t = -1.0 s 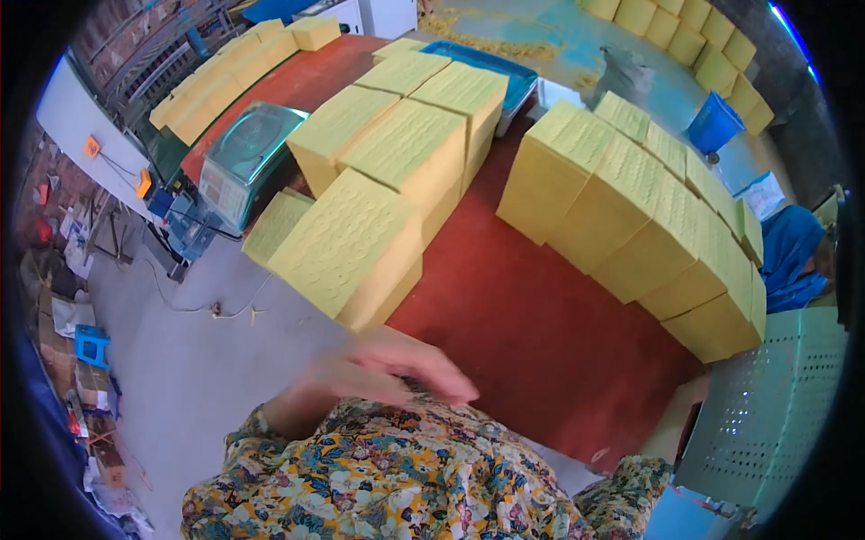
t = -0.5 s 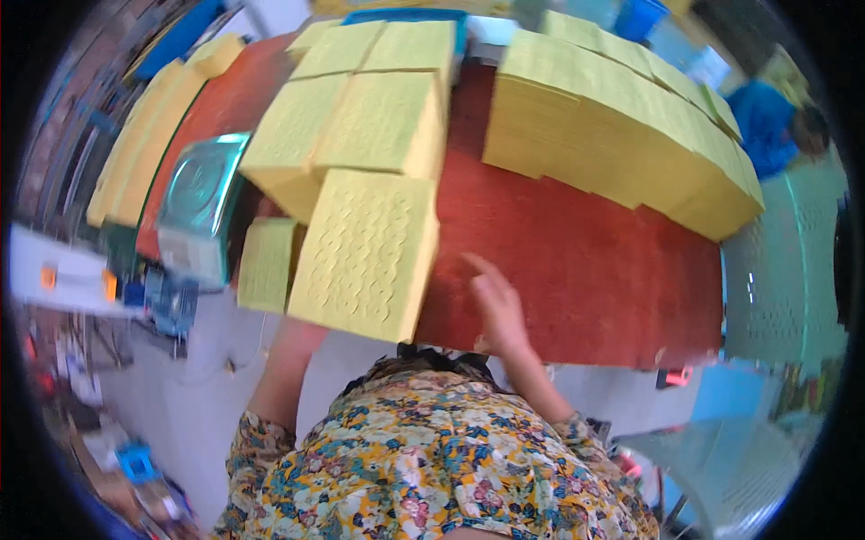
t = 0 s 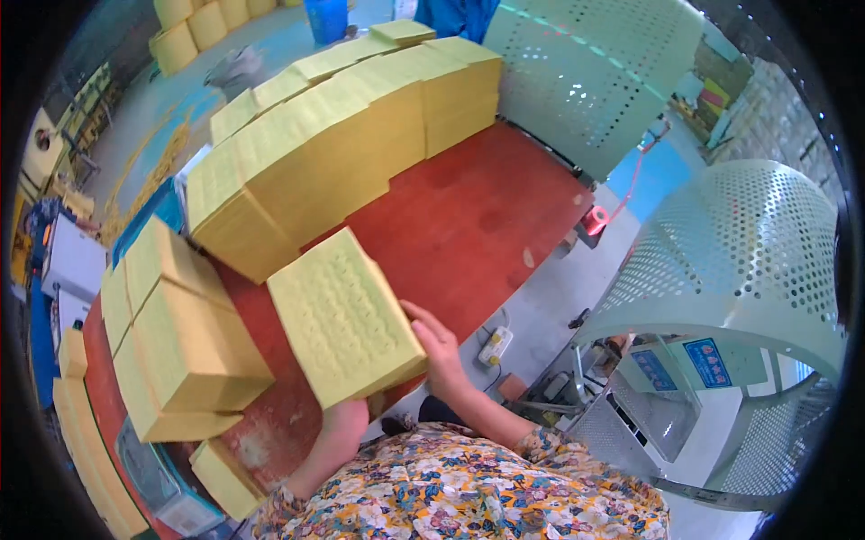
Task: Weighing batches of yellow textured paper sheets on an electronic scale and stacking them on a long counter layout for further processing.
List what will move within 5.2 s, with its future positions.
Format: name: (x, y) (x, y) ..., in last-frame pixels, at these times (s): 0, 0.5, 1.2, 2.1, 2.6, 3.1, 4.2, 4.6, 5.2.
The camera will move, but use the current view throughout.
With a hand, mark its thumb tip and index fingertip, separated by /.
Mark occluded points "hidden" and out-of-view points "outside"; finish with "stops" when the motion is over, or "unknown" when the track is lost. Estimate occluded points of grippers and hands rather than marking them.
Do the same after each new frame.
yellow paper stack: (346, 319) (504, 144) (523, 112) (501, 89) stops
pair of yellow paper stacks: (185, 362) (185, 362) (185, 362) (185, 362) (202, 342) (388, 185) (467, 126) stops
pair of yellow paper stacks: (155, 273) (155, 273) (155, 273) (155, 273) (155, 273) (155, 273) (155, 273) (158, 293) (215, 314)
left hand: (332, 377)/(331, 358) (476, 170)/(473, 169) (509, 150)/(492, 150) (129, 410)/(137, 395) (177, 397)/(183, 385) (322, 240)/(333, 232) (258, 246)/(250, 220) (128, 342)/(142, 329) (194, 373)/(203, 358)
right hand: (414, 325)/(403, 307) (548, 156)/(537, 160) (563, 131)/(554, 129) (346, 253)/(339, 248) (268, 327)/(265, 308) (481, 176)/(469, 183) (402, 223)/(394, 206) (208, 258)/(209, 251) (290, 299)/(283, 289)

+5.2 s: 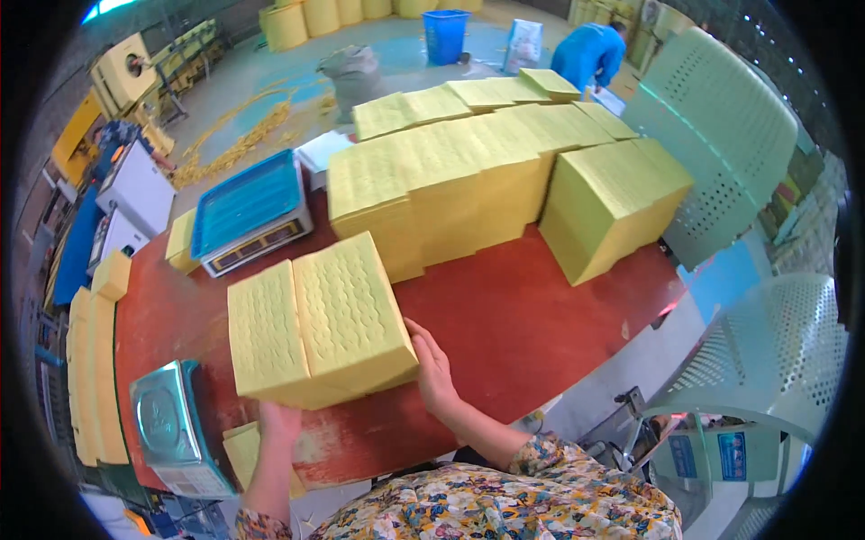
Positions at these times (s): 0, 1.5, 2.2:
pair of yellow paper stacks: (320, 325) (518, 234) (507, 256)
left hand: (264, 372)/(276, 357) (478, 309)/(450, 281) (478, 342)/(453, 318)
right hand: (417, 335)/(406, 320) (520, 317)/(550, 282) (470, 357)/(464, 333)

